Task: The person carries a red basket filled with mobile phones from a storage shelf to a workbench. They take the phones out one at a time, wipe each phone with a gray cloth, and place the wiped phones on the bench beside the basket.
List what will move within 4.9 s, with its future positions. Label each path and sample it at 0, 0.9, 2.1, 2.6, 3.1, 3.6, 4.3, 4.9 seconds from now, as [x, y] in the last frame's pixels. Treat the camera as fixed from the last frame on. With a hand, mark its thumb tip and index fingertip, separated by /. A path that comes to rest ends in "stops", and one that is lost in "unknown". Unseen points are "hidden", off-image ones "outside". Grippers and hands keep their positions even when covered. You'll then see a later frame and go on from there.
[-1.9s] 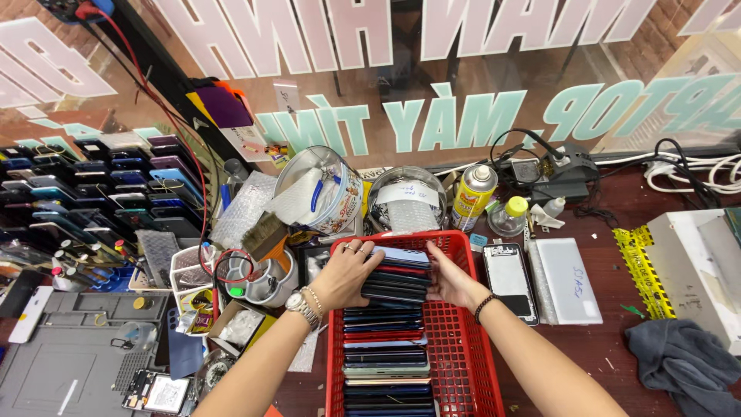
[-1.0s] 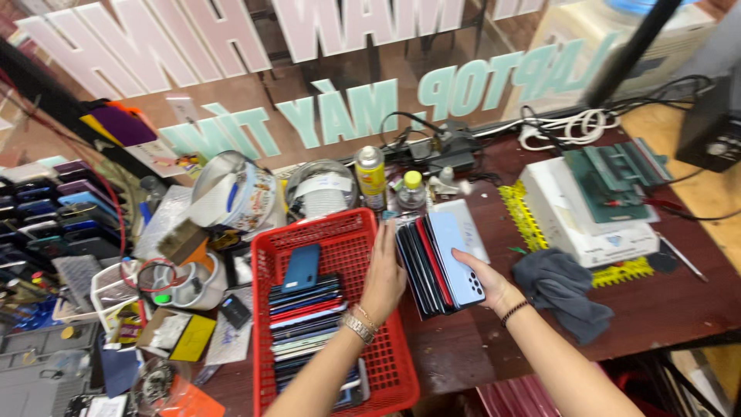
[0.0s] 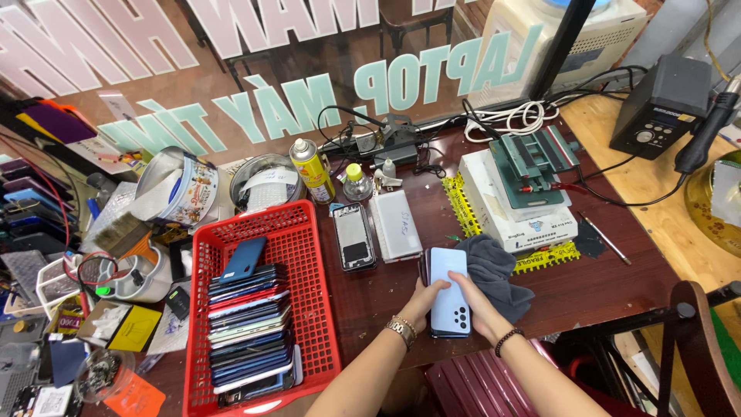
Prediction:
phone stack with light blue top phone: [447, 292] [435, 217] stops
phone stack with teal top phone: [243, 287] [243, 287] [255, 283] [249, 285] [245, 278] [241, 280] [272, 279] [266, 277]
left hand: [448, 284]/[434, 275] [428, 210]/[416, 219] [277, 262]/[256, 254] [261, 278]/[274, 264] [266, 302]/[260, 255] [270, 287]/[280, 296] [277, 264]/[272, 299] [260, 264]/[281, 269]
right hand: [453, 274]/[448, 274] [434, 204]/[431, 215] [287, 250]/[288, 231] [277, 285]/[274, 255] [273, 297]/[261, 251] [282, 297]/[259, 252] [297, 257]/[296, 257] [282, 261]/[302, 260]

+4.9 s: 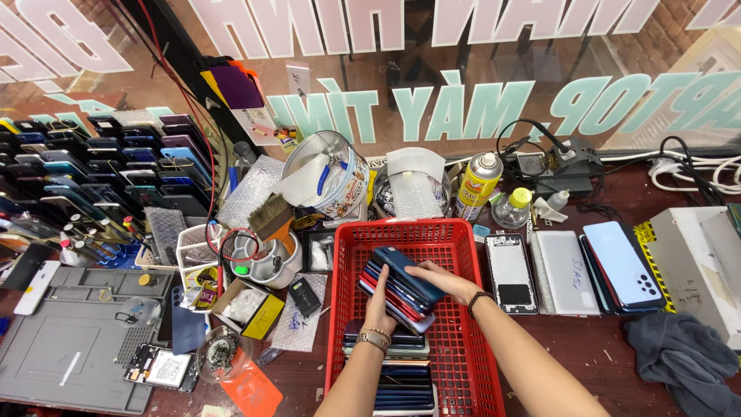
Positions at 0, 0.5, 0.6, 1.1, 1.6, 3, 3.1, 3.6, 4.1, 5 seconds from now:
phone stack with teal top phone: [401, 287] [473, 269] [514, 279] [602, 370] [592, 358] [612, 351] stops
phone stack with pale green phone: [396, 368] [396, 368] [396, 368] [396, 368] [396, 368] [384, 341] [384, 337] [375, 327] [388, 327] [552, 372]
lavender phone: hidden hidden hidden hidden hidden hidden hidden hidden [390, 311] [562, 364]
left hand: [384, 267]/[395, 274] [440, 255]/[457, 252] [475, 256]/[495, 256] [573, 319]/[564, 331] [580, 333]/[562, 329] [359, 360]/[372, 296] [357, 339]/[358, 292] [370, 317]/[366, 332] [364, 318]/[375, 316] [542, 323]/[521, 330]
right hand: [409, 270]/[417, 269] [488, 273]/[478, 254] [528, 282]/[516, 267] [605, 372]/[595, 345] [580, 336]/[609, 321] [409, 359]/[380, 304] [408, 353]/[381, 298] [385, 330]/[387, 289] [401, 305]/[404, 301] [557, 360]/[545, 343]

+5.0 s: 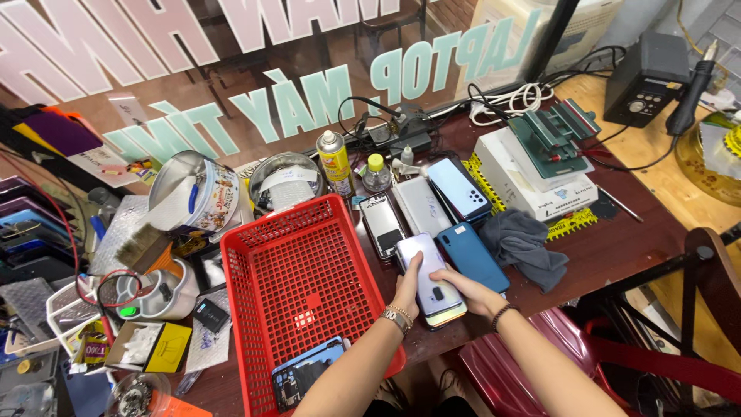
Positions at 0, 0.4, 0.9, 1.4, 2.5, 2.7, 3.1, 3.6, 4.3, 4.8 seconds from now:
black phone inner frame: [309, 374] [309, 374] [309, 374] [320, 367] [305, 262] [304, 256] [336, 230] [409, 213] stops
blue and white phone back covers: [332, 356] [332, 356] [332, 356] [338, 359] [305, 277] [295, 272] [307, 257] [349, 235] [350, 226] [375, 211]
left hand: [419, 252]/[415, 267] [426, 259]/[416, 257] [332, 328]/[317, 318] [322, 379]/[310, 347] [307, 330]/[302, 322] [290, 265]/[311, 258] [323, 243]/[335, 236] [356, 241]/[359, 233] [340, 245]/[335, 240] [371, 218]/[365, 214]
right hand: [434, 275]/[429, 268] [431, 269]/[436, 262] [350, 263]/[350, 248] [342, 338]/[347, 334] [325, 269]/[320, 266] [320, 264]/[315, 264] [355, 242]/[354, 230] [428, 217]/[423, 213] [404, 231]/[406, 217] [393, 236]/[387, 229]

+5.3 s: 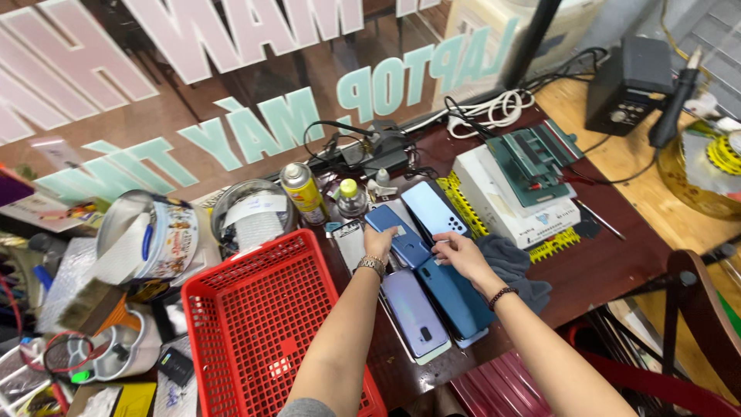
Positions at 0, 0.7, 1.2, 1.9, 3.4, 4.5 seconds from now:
lavender phone: [415, 312] [415, 312] [414, 312] [407, 307] [403, 258] [374, 263]
gray cloth: [512, 270] [510, 270] [479, 262] [425, 252] [433, 256] [445, 231]
left hand: [399, 224]/[384, 216] [397, 283]/[369, 271] [388, 274]/[371, 265] [385, 286]/[369, 268] [400, 267]/[376, 245] [343, 245]/[387, 239]
right hand: [440, 245]/[434, 240] [461, 259]/[470, 248] [489, 280]/[483, 253] [433, 246]/[445, 218] [425, 245]/[426, 228] [449, 217]/[435, 209]

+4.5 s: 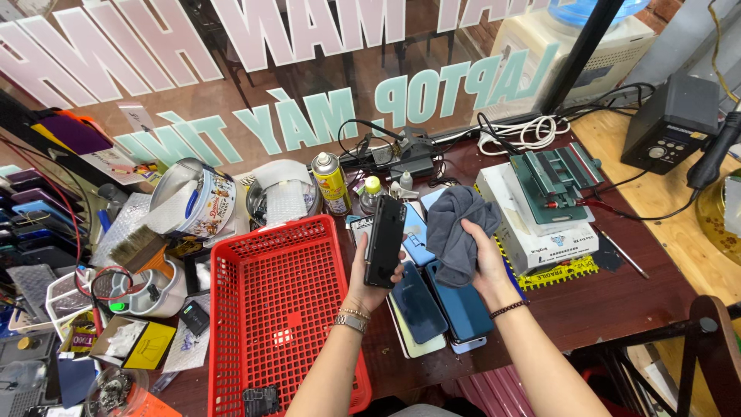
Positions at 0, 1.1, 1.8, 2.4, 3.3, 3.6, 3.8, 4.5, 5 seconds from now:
lavender phone: [384, 241] [380, 276] [382, 262] [354, 253] [300, 272] [276, 257] [267, 257] stops
gray cloth: [459, 232] [451, 277] [393, 267] [364, 250] [346, 287] [346, 287] [346, 287] [346, 287] [373, 282]
left hand: [362, 231]/[404, 233] [357, 264]/[398, 273] [374, 250]/[397, 250] [351, 250]/[365, 241] [285, 271]/[291, 263] [279, 274]/[272, 275] [281, 277]/[274, 272] [316, 266]/[309, 257] [337, 257]/[339, 252]
right hand: [466, 222]/[455, 214] [434, 271]/[447, 254] [390, 265]/[399, 240] [365, 230]/[380, 207] [320, 282]/[328, 256] [305, 254]/[300, 244] [295, 250]/[287, 242] [324, 267]/[320, 248] [388, 285]/[391, 262]

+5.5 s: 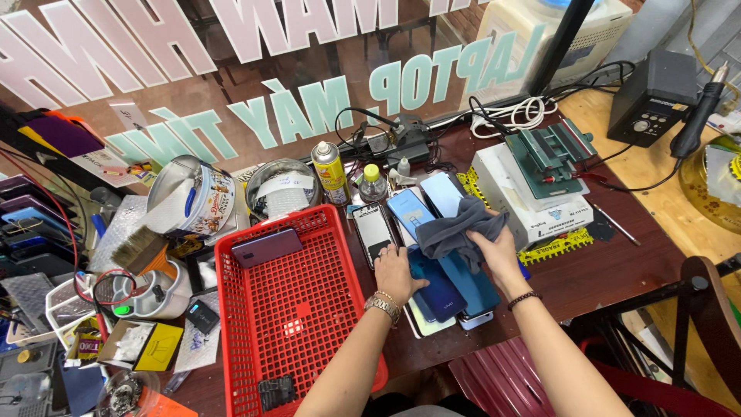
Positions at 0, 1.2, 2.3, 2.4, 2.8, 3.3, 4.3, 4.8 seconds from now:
blue gradient phone: [435, 286] [334, 235] [284, 256] [257, 247] [271, 250] stops
gray cloth: [459, 231] [346, 227] [395, 297] [395, 297] [395, 297] [395, 297] [394, 270] [467, 259]
left hand: [425, 285]/[403, 254] [315, 218]/[337, 205] [287, 264]/[283, 250] [271, 268]/[259, 253] [297, 288]/[287, 264] [304, 274]/[286, 253] [388, 252]/[386, 241] [409, 268]/[391, 259]
right hand: [469, 233]/[479, 212] [344, 258]/[334, 231] [304, 251]/[300, 245] [305, 247]/[303, 243] [307, 243]/[308, 238] [312, 240]/[317, 232] [393, 262]/[404, 221] [467, 238]/[467, 229]

